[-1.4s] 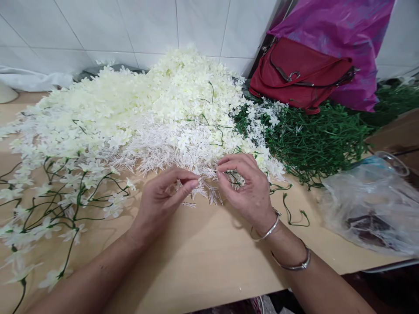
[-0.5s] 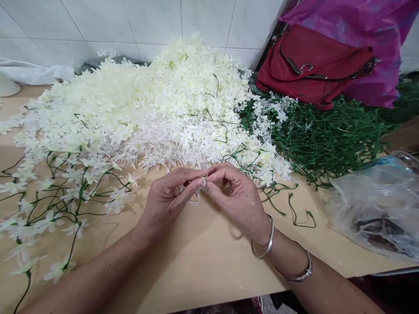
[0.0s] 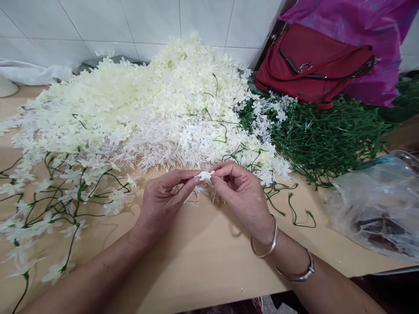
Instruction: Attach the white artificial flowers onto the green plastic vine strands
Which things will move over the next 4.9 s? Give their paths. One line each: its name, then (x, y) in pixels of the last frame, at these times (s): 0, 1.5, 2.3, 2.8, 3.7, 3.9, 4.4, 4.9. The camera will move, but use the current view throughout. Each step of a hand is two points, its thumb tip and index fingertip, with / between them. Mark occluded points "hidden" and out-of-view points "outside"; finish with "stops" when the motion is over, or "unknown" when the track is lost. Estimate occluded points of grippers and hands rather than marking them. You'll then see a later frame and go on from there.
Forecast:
small white artificial flower: (205, 176) (207, 175) (206, 176) (203, 175) (196, 172) (195, 171) (201, 176) (203, 182)
left hand: (200, 180)/(203, 175) (205, 183)/(207, 186) (201, 181)/(207, 184) (199, 180)/(202, 179) (195, 173)/(192, 174) (194, 171)/(190, 173) (198, 175)/(200, 175) (204, 181)/(201, 182)
right hand: (212, 178)/(213, 182) (217, 174)/(215, 184) (212, 176)/(209, 180) (207, 177)/(204, 176) (203, 179)/(208, 166) (203, 182)/(206, 164) (206, 179)/(204, 167) (206, 181)/(198, 181)

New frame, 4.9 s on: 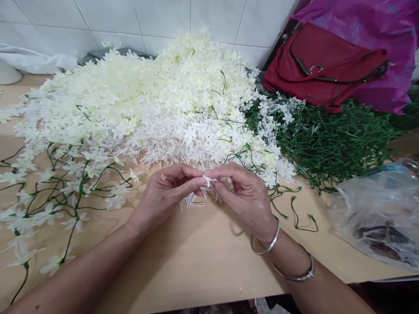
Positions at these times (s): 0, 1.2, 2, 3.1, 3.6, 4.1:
right hand: (211, 180)/(203, 179) (204, 182)/(205, 180) (206, 180)/(206, 179) (207, 179)/(216, 180) (204, 183)/(203, 182) (209, 183)/(209, 186)

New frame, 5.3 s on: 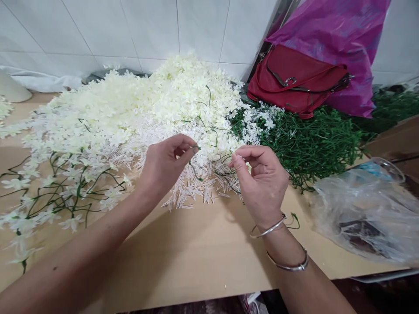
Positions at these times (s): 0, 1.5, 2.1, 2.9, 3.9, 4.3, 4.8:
small white artificial flower: (232, 160) (201, 175) (172, 228) (185, 192) (189, 187) stops
green forked plastic vine strand: hidden (188, 216) (151, 197) (177, 209) (176, 207) (175, 212) (173, 214)
thin bent green vine strand: (193, 164) (148, 148) stops
left hand: (194, 151)/(195, 152) (189, 201)/(185, 201) (166, 177)/(162, 175) (184, 197)/(174, 184) (180, 188)/(180, 190) (182, 192)/(183, 194) (182, 191)/(182, 195)
right hand: (234, 156)/(237, 156) (200, 177)/(203, 174) (173, 230)/(179, 221) (182, 196)/(189, 194) (189, 189)/(191, 188) (188, 193)/(188, 194) (184, 192)/(185, 190)

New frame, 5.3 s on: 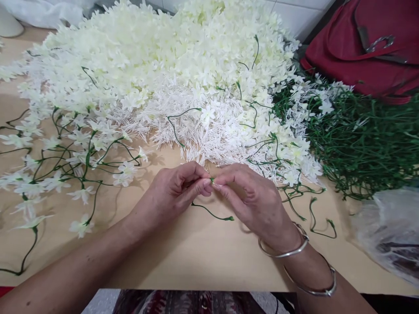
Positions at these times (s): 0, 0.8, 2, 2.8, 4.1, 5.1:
right hand: (218, 183)/(215, 189) (211, 178)/(218, 182) (211, 183)/(217, 188) (214, 181)/(218, 180) (220, 178)/(220, 165) (216, 183)/(221, 186)

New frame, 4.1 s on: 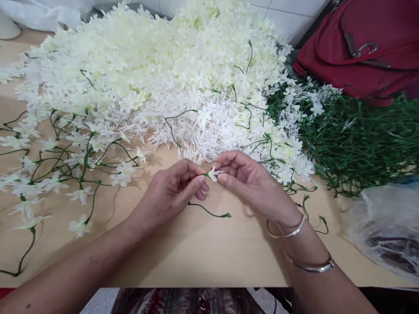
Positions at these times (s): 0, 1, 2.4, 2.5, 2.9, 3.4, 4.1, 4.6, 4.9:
small white artificial flower: (213, 174) (214, 186) (227, 208) stops
green forked plastic vine strand: (194, 204) (194, 209) (203, 224) (198, 219) stops
thin bent green vine strand: (168, 120) (168, 120) (168, 120) (168, 120) (168, 120) (184, 120) (209, 125) stops
white plastic flower stamen: hidden hidden hidden hidden (232, 155) (238, 153) (257, 146) (258, 139) (261, 141)
left hand: (207, 178)/(203, 178) (210, 183)/(207, 188) (217, 200)/(219, 201) (210, 188)/(214, 188) (181, 151)/(178, 137) (186, 151)/(190, 132) (205, 164)/(218, 157) (227, 142)/(227, 143) (230, 134)/(228, 139)
right hand: (216, 177)/(216, 164) (213, 182)/(217, 184) (225, 163)/(219, 159) (225, 164)/(220, 164) (238, 157)/(238, 163) (244, 155)/(243, 160) (259, 148)/(266, 141) (267, 149)/(254, 142) (265, 146)/(263, 143)

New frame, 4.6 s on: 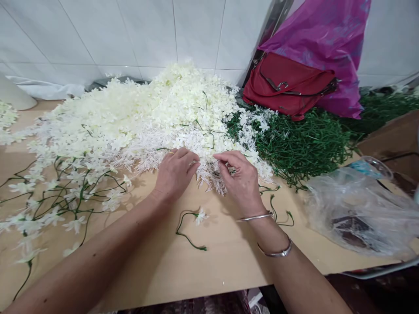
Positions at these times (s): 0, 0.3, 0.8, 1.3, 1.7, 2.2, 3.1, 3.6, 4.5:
small white artificial flower: (202, 216) (202, 216) (202, 216) (202, 216) (202, 216) (202, 216) (208, 211) (212, 208) (195, 202)
small white artificial flower: hidden (195, 160) (196, 174) (184, 174) (190, 174) (196, 178) (216, 162) (213, 163) (201, 180)
green forked plastic vine strand: (179, 231) (179, 231) (179, 231) (179, 231) (179, 231) (179, 231) (204, 238) (203, 227) (183, 202)
white plastic flower stamen: (214, 156) (216, 157) (205, 167) (192, 176) (195, 176) (200, 177) hidden hidden hidden
left hand: (197, 161)/(198, 162) (193, 156)/(193, 160) (195, 175)/(192, 177) (184, 172)/(180, 174) (187, 173)/(187, 177) (195, 176)/(195, 182) (203, 240)/(195, 243) (212, 240)/(212, 244) (193, 177)/(191, 188)
right hand: (223, 163)/(212, 159) (220, 161)/(218, 158) (206, 168)/(207, 163) (199, 173)/(191, 176) (198, 176)/(196, 179) (198, 179)/(195, 177) (215, 160)/(220, 162) (213, 161)/(219, 163) (197, 178)/(201, 183)

